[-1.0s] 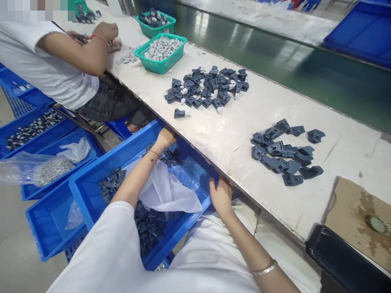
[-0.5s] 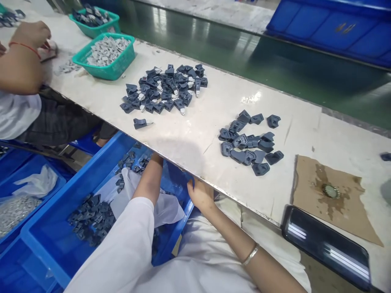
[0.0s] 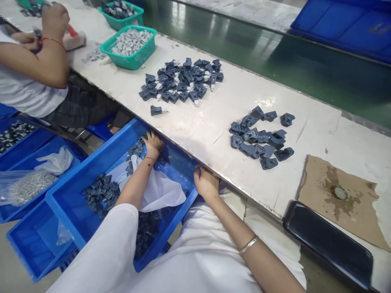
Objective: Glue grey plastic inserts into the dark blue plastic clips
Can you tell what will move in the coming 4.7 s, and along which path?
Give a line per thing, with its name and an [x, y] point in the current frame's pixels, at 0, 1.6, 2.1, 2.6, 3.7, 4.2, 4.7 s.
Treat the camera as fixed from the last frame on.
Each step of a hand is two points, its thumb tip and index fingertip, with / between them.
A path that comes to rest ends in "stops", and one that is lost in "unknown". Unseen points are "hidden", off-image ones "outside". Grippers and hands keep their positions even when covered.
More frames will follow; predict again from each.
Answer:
white cloth sheet: [159, 190] [25, 263] [176, 196] [179, 187] [182, 173] stops
large blue plastic bin: [122, 195] [127, 206] stops
handful of dark blue clips: hidden hidden hidden hidden [163, 188] [160, 184] [146, 161]
right hand: [193, 171]/[197, 167] [79, 238]/[88, 172] unknown

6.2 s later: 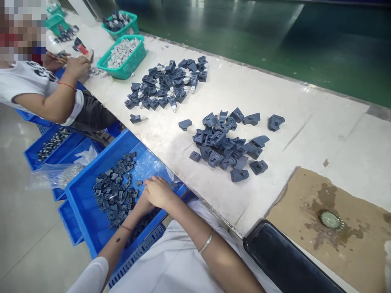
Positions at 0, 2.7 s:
left hand: [157, 187]/[155, 182] [219, 70]/[221, 91]
right hand: [144, 190]/[144, 184] [208, 115]/[222, 84]

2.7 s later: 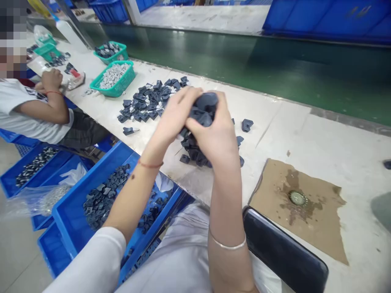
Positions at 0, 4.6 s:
right hand: [190, 123]/[198, 99] [144, 211]/[148, 201]

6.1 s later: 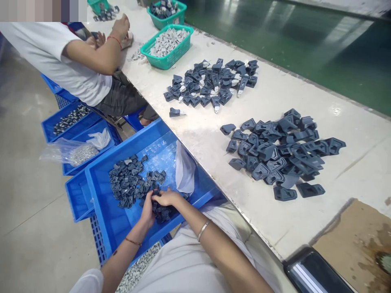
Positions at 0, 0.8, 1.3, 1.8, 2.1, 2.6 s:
handful of dark blue clips: [160, 207] [161, 212] [139, 191] [306, 116] [320, 130] [324, 138]
left hand: [156, 190]/[158, 191] [158, 198]/[161, 199] unknown

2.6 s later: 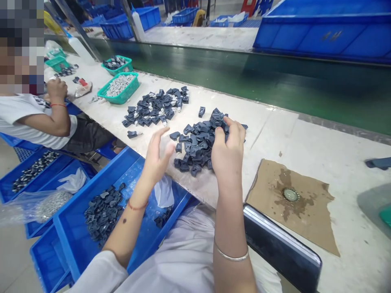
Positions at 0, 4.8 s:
left hand: [178, 142]/[174, 128] [163, 223]/[169, 213]
right hand: [221, 129]/[221, 118] [157, 189]/[160, 182]

